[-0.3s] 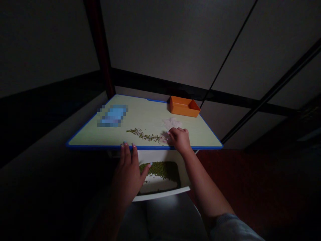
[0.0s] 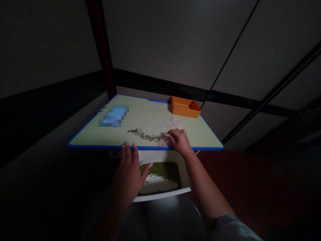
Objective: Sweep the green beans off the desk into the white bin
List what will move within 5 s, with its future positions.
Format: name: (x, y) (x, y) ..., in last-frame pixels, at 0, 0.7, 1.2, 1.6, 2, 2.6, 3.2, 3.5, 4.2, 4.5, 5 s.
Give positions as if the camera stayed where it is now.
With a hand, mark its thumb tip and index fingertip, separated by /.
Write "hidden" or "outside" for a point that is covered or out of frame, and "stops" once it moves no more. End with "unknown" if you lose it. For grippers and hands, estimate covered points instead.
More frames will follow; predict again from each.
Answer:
translucent pink plastic scraper: (164, 139) (170, 136) (168, 136) (170, 137) (170, 138) (167, 138) (166, 140) (165, 140) (169, 136) stops
right hand: (167, 135)/(167, 137) (175, 131)/(175, 133) (172, 132)/(171, 133) (175, 132)/(173, 134) (175, 133)/(174, 135) (172, 133)/(171, 134) (169, 134)/(169, 137) (170, 136)/(169, 138) (175, 131)/(174, 133) stops

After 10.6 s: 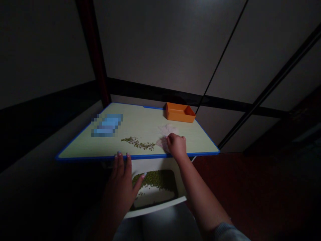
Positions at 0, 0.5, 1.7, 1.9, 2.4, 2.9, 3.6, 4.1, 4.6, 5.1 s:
right hand: (168, 137)/(168, 140) (166, 137)/(167, 140) (169, 140)/(168, 142) (168, 140)/(167, 142) (167, 140)/(166, 142) (166, 141)/(166, 143) (165, 139)/(166, 141) (164, 138)/(165, 139) (163, 138)/(163, 140) (162, 141)/(162, 143)

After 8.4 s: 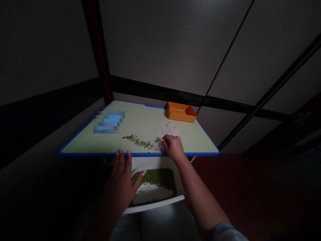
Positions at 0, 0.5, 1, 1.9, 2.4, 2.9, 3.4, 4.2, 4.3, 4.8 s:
translucent pink plastic scraper: (158, 145) (162, 143) (158, 144) (154, 147) (159, 144) (161, 142) (160, 143) (164, 138) (166, 138) (160, 140)
right hand: (162, 140)/(162, 142) (167, 137)/(167, 140) (161, 139)/(161, 141) (157, 141)/(157, 144) (163, 140)/(163, 142) (166, 137)/(165, 139) (164, 138)/(164, 140) (168, 134)/(169, 137) (171, 133)/(172, 136) (163, 136)/(163, 137)

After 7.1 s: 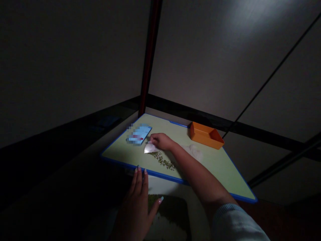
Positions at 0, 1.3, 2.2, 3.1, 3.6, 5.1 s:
translucent pink plastic scraper: (151, 147) (167, 153) (173, 150) (181, 156) (181, 160) (181, 167)
left hand: (158, 198)/(148, 173) (153, 192)/(140, 170) (150, 192)/(141, 170) (152, 191)/(141, 169) (154, 190)/(141, 169) (157, 192)/(144, 169)
right hand: (151, 142)/(151, 144) (170, 147)/(171, 150) (174, 146)/(176, 148) (184, 149)/(184, 152) (180, 154)/(182, 157) (179, 161)/(181, 163)

